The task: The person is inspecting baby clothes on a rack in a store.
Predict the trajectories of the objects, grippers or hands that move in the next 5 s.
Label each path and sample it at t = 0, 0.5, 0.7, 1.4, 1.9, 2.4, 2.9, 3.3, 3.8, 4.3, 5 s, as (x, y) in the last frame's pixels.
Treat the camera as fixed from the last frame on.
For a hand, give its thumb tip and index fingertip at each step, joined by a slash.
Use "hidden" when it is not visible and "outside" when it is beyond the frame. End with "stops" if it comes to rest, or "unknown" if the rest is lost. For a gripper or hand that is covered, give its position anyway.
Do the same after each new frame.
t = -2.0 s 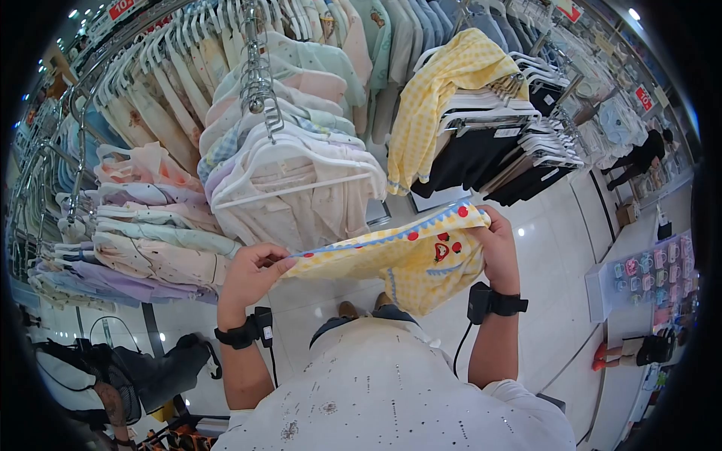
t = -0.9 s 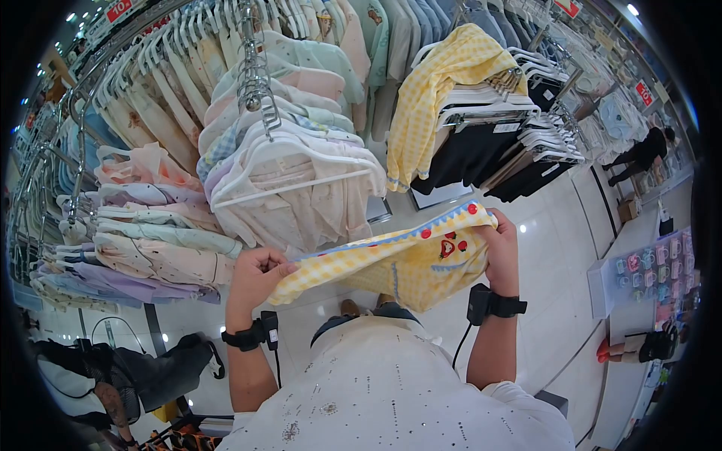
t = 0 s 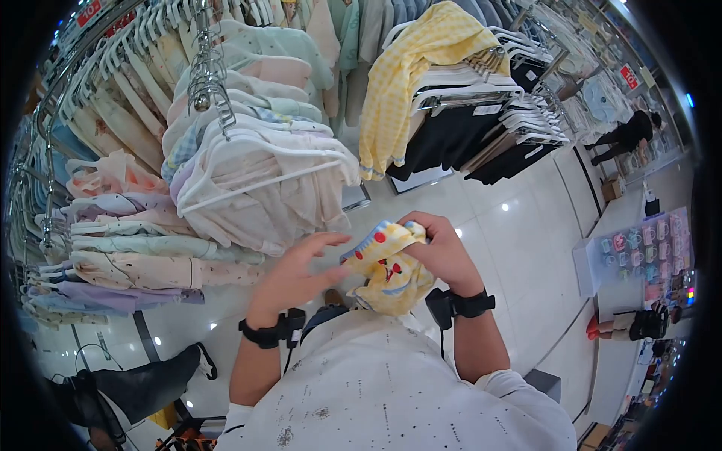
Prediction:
yellow gingham shirt with blue trim: (390, 271) (419, 237) (436, 211) (466, 198) (467, 197) (466, 201) (469, 199) (488, 224) (476, 227) (449, 228) (449, 222)
left hand: (347, 267)/(345, 241) (344, 194)/(347, 192) (332, 176)/(350, 175) (383, 233)/(373, 231) (368, 208)/(373, 210) (362, 207)/(367, 213) (379, 229)/(369, 224) (470, 222)/(464, 200) (457, 189)/(453, 196) (392, 175)/(385, 166) (328, 199)/(332, 194)
right hand: (398, 248)/(395, 236) (461, 209)/(458, 202) (496, 186)/(491, 181) (529, 160)/(521, 154) (527, 163)/(519, 160) (524, 163)/(518, 160) (515, 169)/(508, 166) (489, 207)/(482, 205) (487, 226)/(484, 216) (492, 232)/(494, 226) (509, 214)/(514, 216)

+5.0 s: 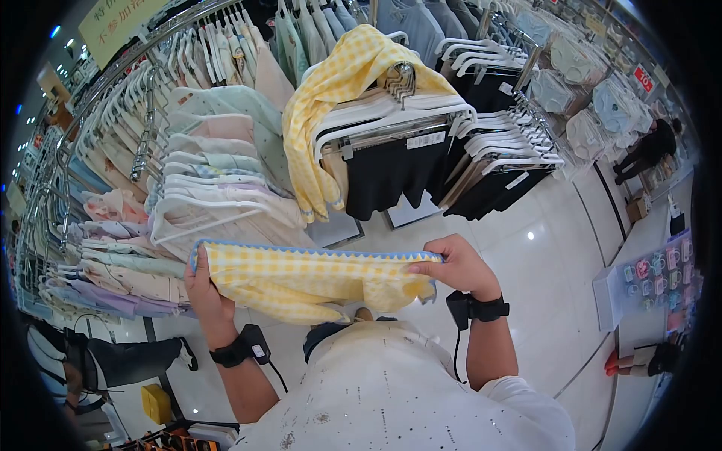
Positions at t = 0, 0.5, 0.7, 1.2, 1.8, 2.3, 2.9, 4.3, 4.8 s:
yellow gingham shirt with blue trim: (310, 277) (312, 266) (310, 265) (284, 258) (234, 242) (219, 245) (218, 242) (224, 249) (232, 261)
left hand: (199, 250)/(208, 245) (200, 248)/(209, 243) (199, 248)/(208, 244) (187, 242)/(195, 239) (166, 233)/(177, 231) (164, 235)/(176, 236) (167, 231)/(179, 234) stops
right hand: (411, 270)/(427, 271) (423, 245)/(433, 259) (418, 244)/(425, 255) (395, 231)/(401, 246) (336, 208)/(338, 225) (308, 220)/(310, 239) (303, 224)/(306, 244) (294, 228)/(293, 243) (284, 232)/(284, 246)

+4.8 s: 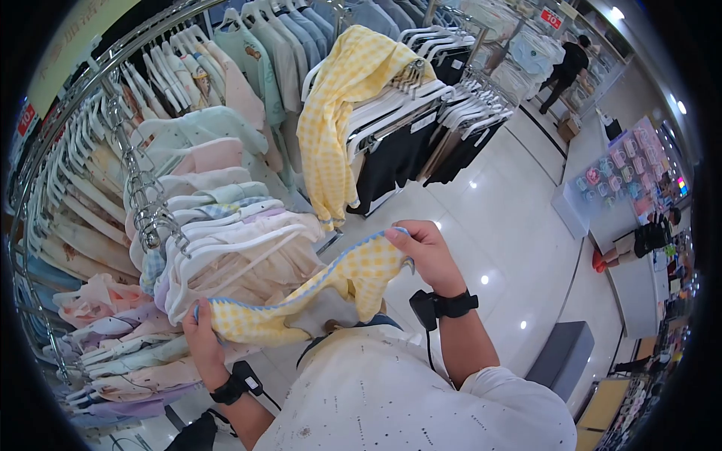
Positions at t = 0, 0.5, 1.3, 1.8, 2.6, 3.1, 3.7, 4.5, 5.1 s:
yellow gingham shirt with blue trim: (316, 291) (325, 319) (257, 314) (254, 320) (254, 320) (256, 320) (265, 314) (308, 309) (349, 261)
left hand: (201, 300)/(211, 301) (320, 292)/(312, 270) (145, 307)/(150, 291) (143, 320)/(147, 306) (146, 322)/(150, 310) (149, 321)/(155, 312) (162, 316)/(167, 309) (290, 284)/(292, 288) (241, 251)/(259, 255)
right hand: (389, 230)/(385, 245) (308, 280)/(320, 285) (359, 286)/(365, 287) (363, 278)/(371, 279) (371, 274)/(367, 276) (369, 268)/(368, 271) (378, 260)/(377, 264) (343, 291)/(348, 284) (435, 227)/(442, 228)

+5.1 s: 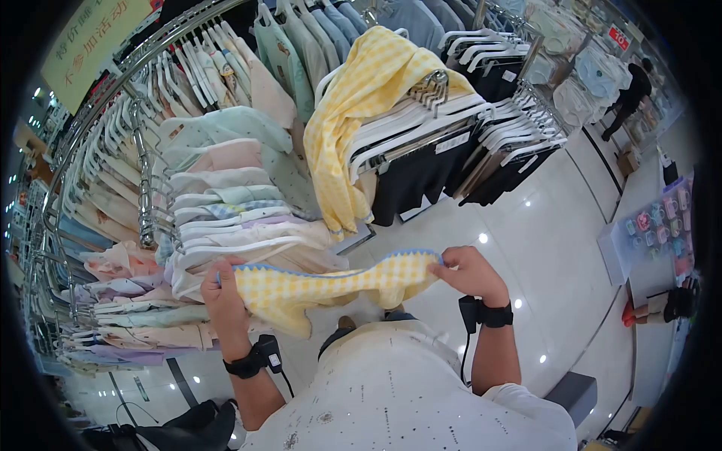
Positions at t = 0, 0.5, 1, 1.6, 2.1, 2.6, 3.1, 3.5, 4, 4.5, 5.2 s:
yellow gingham shirt with blue trim: (322, 289) (373, 293) (366, 297) (372, 286) (372, 290) (380, 291) (381, 291) (384, 291) (392, 288) stops
left hand: (221, 260)/(240, 264) (369, 262)/(374, 262) (315, 280)/(334, 269) (267, 288)/(282, 276) (262, 299)/(275, 288) (268, 301)/(281, 290) (272, 299)/(285, 291) (278, 306)/(291, 298) (280, 306)/(295, 299) (283, 301)/(301, 294) (282, 295)/(299, 290)
right hand: (433, 268)/(443, 270) (412, 279)/(404, 259) (404, 271)/(401, 267) (434, 251)/(437, 250) (443, 256)/(450, 257) (454, 246)/(453, 247) (459, 244)/(455, 245) (460, 244)/(459, 246) (460, 241)/(460, 243) (461, 247)/(464, 248) (459, 242)/(465, 244)

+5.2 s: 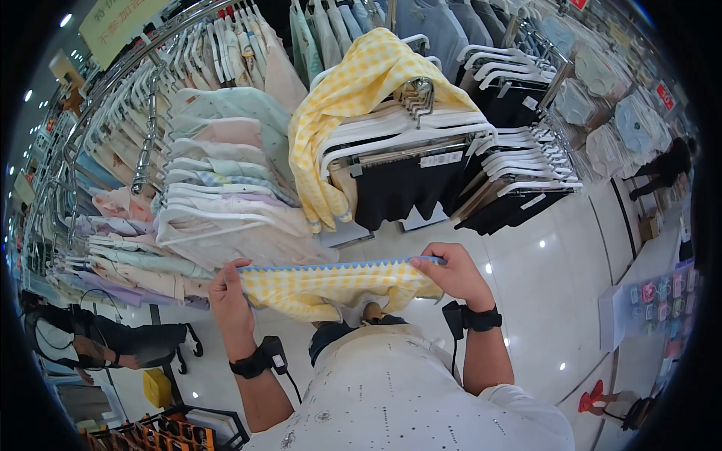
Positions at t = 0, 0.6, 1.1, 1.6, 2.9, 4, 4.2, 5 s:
yellow gingham shirt with blue trim: (329, 284) (327, 281) (323, 279) (285, 283) (228, 292) (227, 287) (240, 310) (151, 127)
left hand: (226, 263)/(245, 264) (222, 262)/(242, 263) (218, 263)/(238, 263) (187, 267)/(206, 267) (187, 285)/(187, 275) (220, 289)/(211, 256) (259, 303)/(263, 265) (87, 182)/(84, 174)
right hand: (412, 263)/(422, 268) (407, 259)/(419, 266) (400, 257)/(412, 263) (358, 263)/(372, 269) (204, 274)/(214, 286) (180, 293)/(181, 285) (187, 359)/(191, 337) (404, 209)/(398, 213)

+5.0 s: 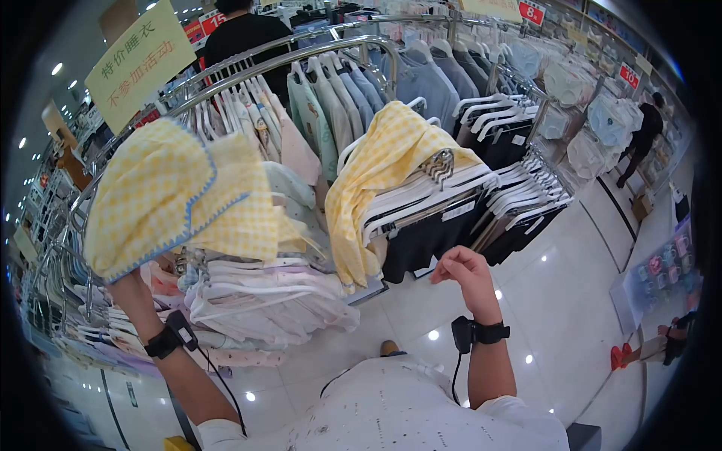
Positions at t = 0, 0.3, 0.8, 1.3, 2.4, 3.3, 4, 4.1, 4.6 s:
yellow gingham shirt with blue trim: (180, 203) (200, 216) stops
yellow gingham pants: (375, 163) (375, 163) (375, 163) (404, 151) (319, 358) (346, 334) (338, 335) (306, 329) (288, 355)
left hand: (114, 257)/(108, 247) (160, 269)/(153, 266) (179, 312)/(166, 304) (194, 316)/(193, 312) (282, 325)/(294, 311) (288, 363)/(293, 357) (279, 379)/(285, 365) (264, 362)/(280, 349) (250, 354)/(262, 339)
right hand: (447, 261)/(442, 265) (465, 194)/(469, 174) (440, 146)/(433, 117) (456, 101)/(450, 77) (328, 396)/(312, 386) (369, 334)/(369, 306) (304, 373)/(309, 345) (280, 390)/(276, 362) (284, 391)/(285, 363)

